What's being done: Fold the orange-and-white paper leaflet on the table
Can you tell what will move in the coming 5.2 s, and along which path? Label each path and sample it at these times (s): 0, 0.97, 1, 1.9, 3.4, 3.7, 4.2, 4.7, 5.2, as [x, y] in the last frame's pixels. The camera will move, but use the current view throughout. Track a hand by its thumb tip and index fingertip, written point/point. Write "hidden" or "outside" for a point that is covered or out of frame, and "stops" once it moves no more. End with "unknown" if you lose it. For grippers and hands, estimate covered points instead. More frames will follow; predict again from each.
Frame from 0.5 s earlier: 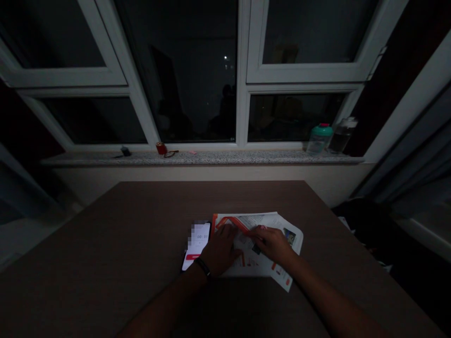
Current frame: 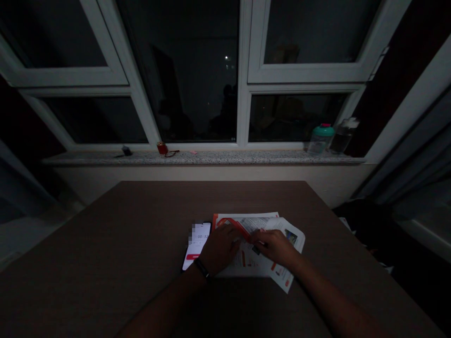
orange-and-white paper leaflet: [265, 250] [263, 249] [263, 249] [257, 244] stops
left hand: [238, 243]/[244, 236] [240, 255]/[250, 241] [241, 255]/[250, 242] [236, 247]/[250, 247] [235, 249]/[242, 235] [236, 249]/[242, 233] [240, 256]/[243, 236] [235, 257]/[238, 234] [235, 258]/[237, 237]
right hand: [256, 242]/[249, 243] [256, 245]/[250, 241] [256, 246]/[250, 239] [257, 245]/[252, 235] [258, 247]/[251, 239] stops

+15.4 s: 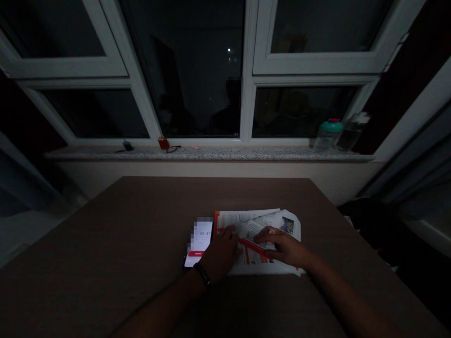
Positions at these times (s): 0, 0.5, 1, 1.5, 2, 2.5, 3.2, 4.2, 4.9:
left hand: [239, 251]/[241, 242] [242, 240]/[242, 237] [244, 244]/[241, 233] [240, 248]/[234, 236] [252, 261]/[248, 238] [246, 256]/[240, 235] [244, 255]/[242, 234] [241, 252]/[235, 234] [248, 258]/[242, 237]

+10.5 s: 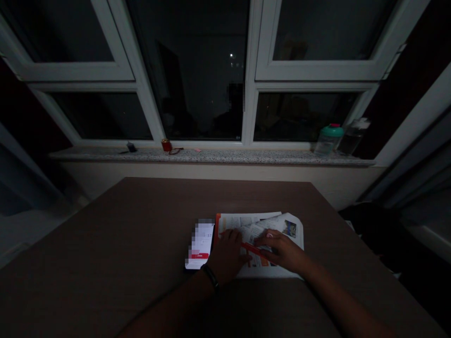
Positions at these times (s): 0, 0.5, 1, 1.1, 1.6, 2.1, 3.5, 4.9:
orange-and-white paper leaflet: [261, 244] [261, 244] [261, 244] [261, 244] [261, 244] [263, 245] [261, 244] [262, 261]
left hand: [250, 256]/[246, 237] [259, 262]/[249, 235] [259, 262]/[252, 234] [259, 262]/[252, 235] [261, 259]/[254, 234] [260, 263]/[256, 233] [254, 256]/[250, 235] [248, 249]/[244, 233]
right hand: [261, 252]/[255, 248] [260, 252]/[255, 248] [260, 251]/[254, 248] [260, 251]/[254, 248] [258, 250]/[254, 248] [255, 233]/[244, 224] [261, 236]/[253, 222] [260, 240]/[256, 233]

